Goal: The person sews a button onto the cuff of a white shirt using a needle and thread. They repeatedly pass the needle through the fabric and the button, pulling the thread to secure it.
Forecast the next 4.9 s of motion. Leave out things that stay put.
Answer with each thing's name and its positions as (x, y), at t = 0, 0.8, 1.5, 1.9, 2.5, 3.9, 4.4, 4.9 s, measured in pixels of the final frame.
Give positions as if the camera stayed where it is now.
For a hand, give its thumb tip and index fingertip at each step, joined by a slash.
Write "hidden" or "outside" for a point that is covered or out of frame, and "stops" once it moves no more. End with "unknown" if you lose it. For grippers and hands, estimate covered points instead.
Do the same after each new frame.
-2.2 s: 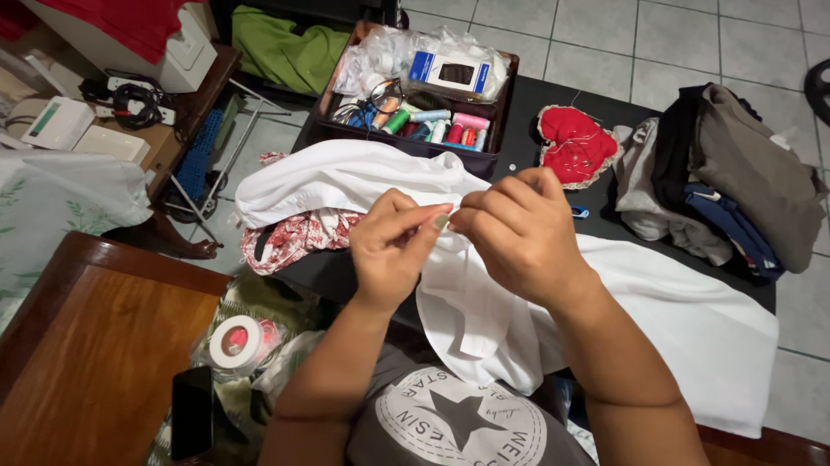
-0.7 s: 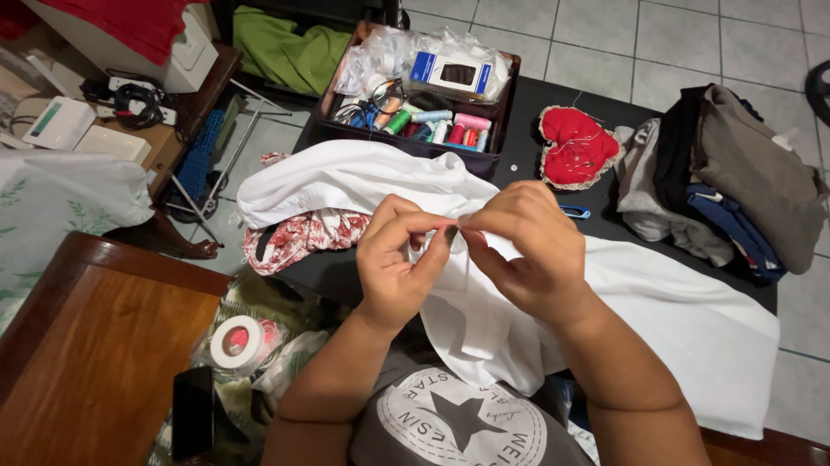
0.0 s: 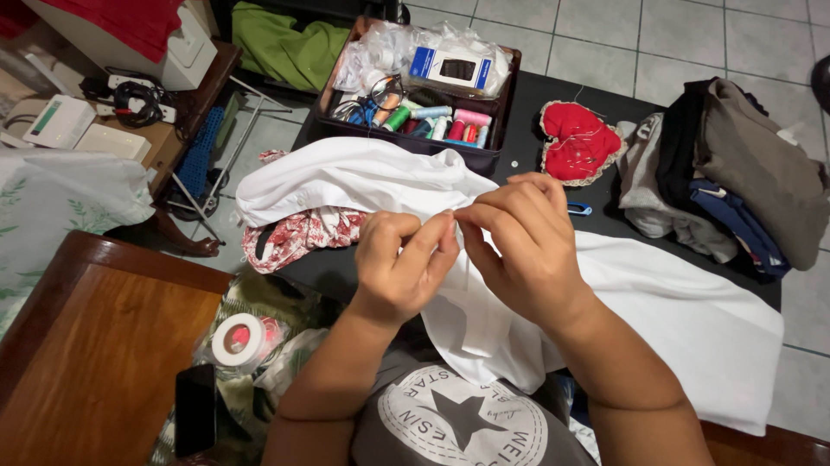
sewing needle with white thread: (454, 215) (449, 224) (449, 223) (450, 226) (458, 230) (458, 236) (452, 229) (458, 223)
left hand: (447, 219)/(445, 214) (444, 232)/(442, 224) (434, 230)/(441, 225) (440, 237)/(443, 225) (442, 238)/(445, 231) (451, 244)/(448, 232) (449, 235)/(445, 224) (453, 227)/(451, 221)
right hand: (464, 219)/(464, 212) (462, 230)/(465, 223) (471, 233)/(464, 225) (465, 235)/(463, 229) (471, 235)/(472, 228) (468, 242)/(475, 228) (466, 235)/(465, 233) (460, 230)/(471, 225)

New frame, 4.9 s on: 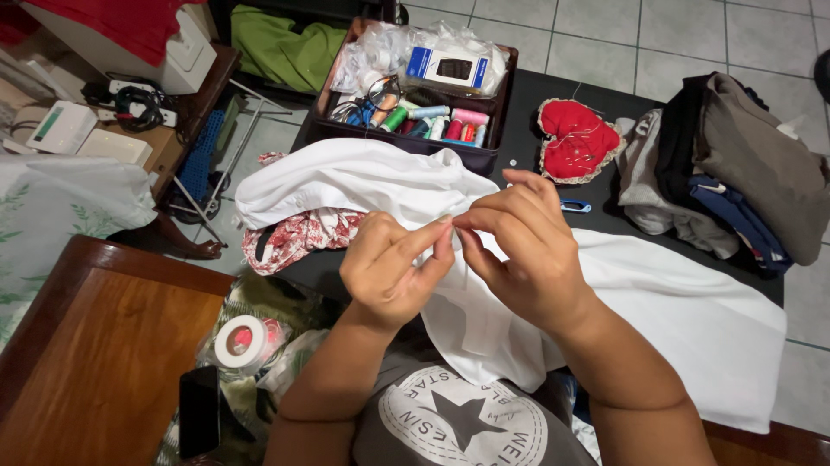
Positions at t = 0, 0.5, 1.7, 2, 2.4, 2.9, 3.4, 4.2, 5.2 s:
sewing needle with white thread: (453, 221) (448, 224) (453, 226) (451, 227) (452, 227) (455, 227) (440, 237) (477, 223) (459, 217)
left hand: (448, 226)/(445, 219) (440, 234)/(439, 224) (439, 238)/(441, 228) (445, 233)/(443, 225) (443, 238)/(443, 227) (438, 233)/(447, 222) (445, 245)/(453, 199) (463, 240)/(467, 223) (439, 224)/(447, 213)
right hand: (456, 229)/(465, 223) (456, 231)/(464, 223) (460, 231)/(466, 228) (459, 230)/(465, 228) (459, 231)/(466, 229) (463, 230)/(469, 228) (442, 253)/(449, 232) (494, 210)/(492, 209) (467, 214)/(477, 207)

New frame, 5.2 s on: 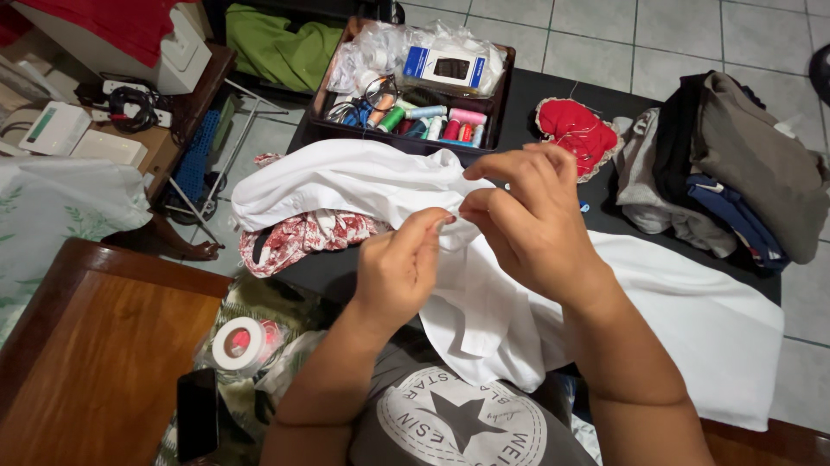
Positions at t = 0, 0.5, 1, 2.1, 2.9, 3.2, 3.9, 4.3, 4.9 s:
white shirt: (475, 269) (475, 269) (475, 269) (475, 269) (475, 269) (475, 269) (476, 224) stops
sewing needle with white thread: (456, 216) (448, 224) (401, 210) (324, 192) (408, 214) (424, 224) (408, 203) (391, 183) (438, 198)
left hand: (436, 223)/(445, 212) (426, 222)/(436, 220) (377, 219)/(393, 210) (310, 191)/(318, 184) (399, 220)/(400, 208) (414, 231)/(417, 221) (398, 202)/(388, 192) (386, 185)/(390, 196) (428, 204)/(440, 204)
right hand: (464, 213)/(475, 206) (493, 207)/(482, 212) (495, 172)/(479, 180) (611, 182)/(598, 184) (520, 162)/(515, 154) (534, 145)/(530, 144) (554, 219)/(548, 214) (505, 233)/(499, 234) (503, 249)/(490, 244)

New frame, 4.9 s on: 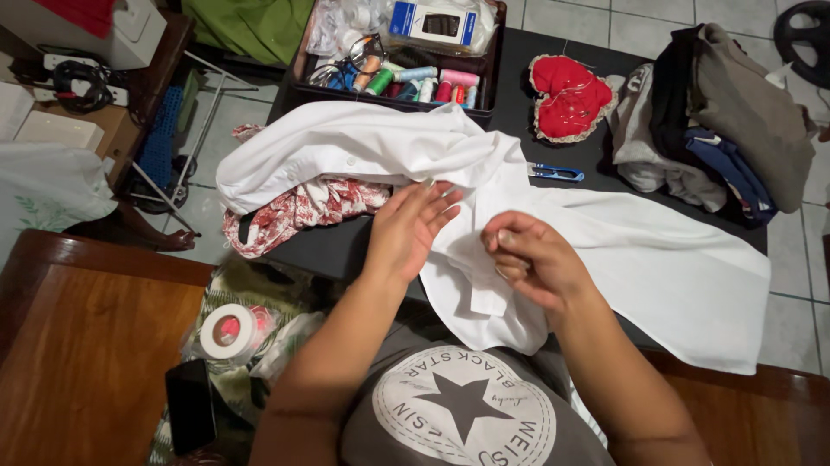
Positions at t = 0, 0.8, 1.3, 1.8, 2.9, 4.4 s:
white shirt: (477, 207) (521, 211) (491, 198) (500, 197) (491, 199) (497, 181)
left hand: (422, 189)/(434, 187) (427, 134)/(467, 144) (361, 132)/(396, 143) (380, 168)/(393, 170) (406, 169)/(447, 167) (450, 217)/(456, 196)
right hand: (503, 235)/(490, 230) (522, 265)/(487, 242) (534, 224)/(532, 240) (602, 179)/(590, 168) (562, 186)/(563, 187) (490, 216)/(488, 207)

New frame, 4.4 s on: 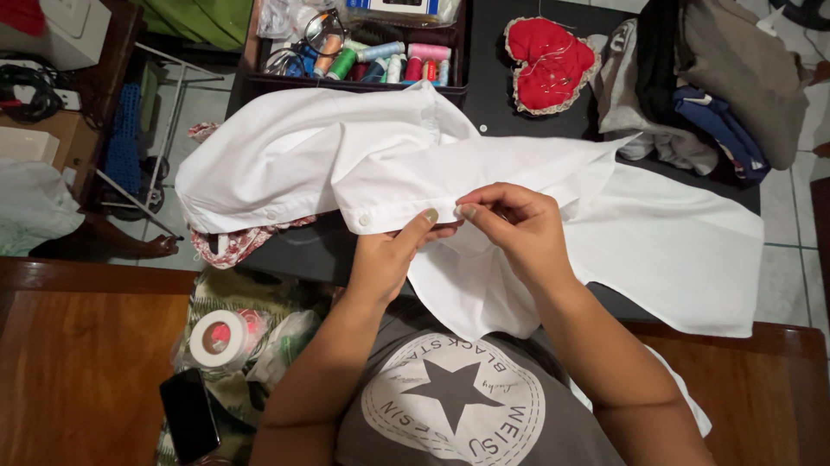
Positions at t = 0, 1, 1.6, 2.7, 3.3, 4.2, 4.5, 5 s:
white shirt: (469, 181) (456, 191) (452, 188) (458, 183) (458, 189) (462, 194) stops
sewing needle with white thread: hidden (442, 221) (456, 216) (467, 231) (460, 246) (487, 238) (516, 243) (635, 223)
small white button: (458, 211) hidden hidden (464, 222) (468, 264) (485, 270) (477, 267) (465, 263)
left hand: (429, 216)/(433, 192) (426, 215)/(421, 198) (430, 208)/(433, 188) (429, 195)/(435, 191) (428, 186)/(421, 208) (432, 191)/(433, 203) (426, 188)/(426, 201) (410, 182)/(414, 198)
right hand: (470, 211)/(466, 201) (500, 227)/(480, 206) (494, 206)/(488, 198) (481, 250)/(484, 225) (491, 261)/(489, 249) (503, 246)/(501, 236) (546, 240)/(549, 243) (646, 218)/(643, 211)

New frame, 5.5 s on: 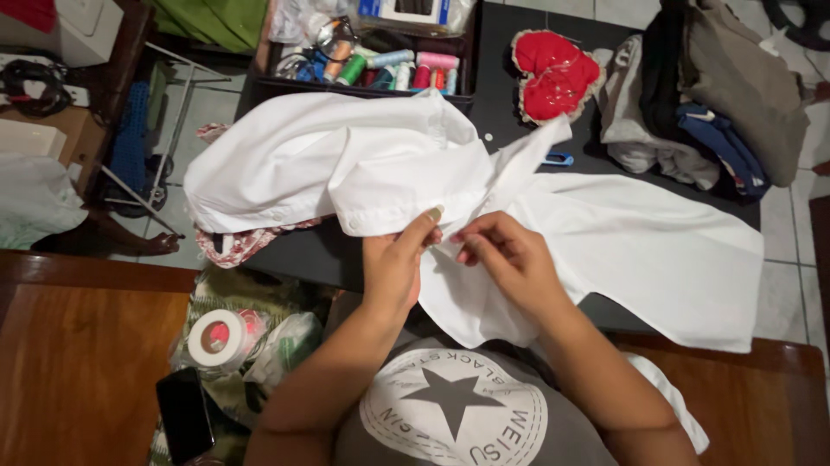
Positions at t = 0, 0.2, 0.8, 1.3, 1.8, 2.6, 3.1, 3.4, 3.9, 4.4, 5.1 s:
sewing needle with white thread: (456, 241) (451, 228) (448, 225) (449, 225) (449, 225) (452, 229) (461, 226) (490, 226) (456, 226) (470, 219) (461, 218)
small white button: (458, 265) (453, 263) (448, 259) (447, 258) (448, 260) (452, 265) (455, 269) (453, 279) (455, 233) (469, 217) hidden
left hand: (432, 216)/(425, 197) (432, 218)/(424, 201) (428, 218)/(422, 199) (428, 219)/(421, 199) (429, 220)/(421, 203) (434, 228)/(429, 211) (429, 227)/(419, 206) (427, 231)/(416, 206) (443, 234)/(432, 209) (421, 227)/(429, 209) (422, 226)/(411, 208)
right hand: (476, 241)/(469, 235) (458, 228)/(458, 227) (455, 223)/(453, 223) (455, 223)/(453, 223) (456, 223)/(452, 224) (460, 222)/(453, 223) (467, 232)/(466, 227) (494, 229)/(498, 221) (468, 232)/(469, 217) (481, 220)/(478, 215) (481, 235)/(464, 226)

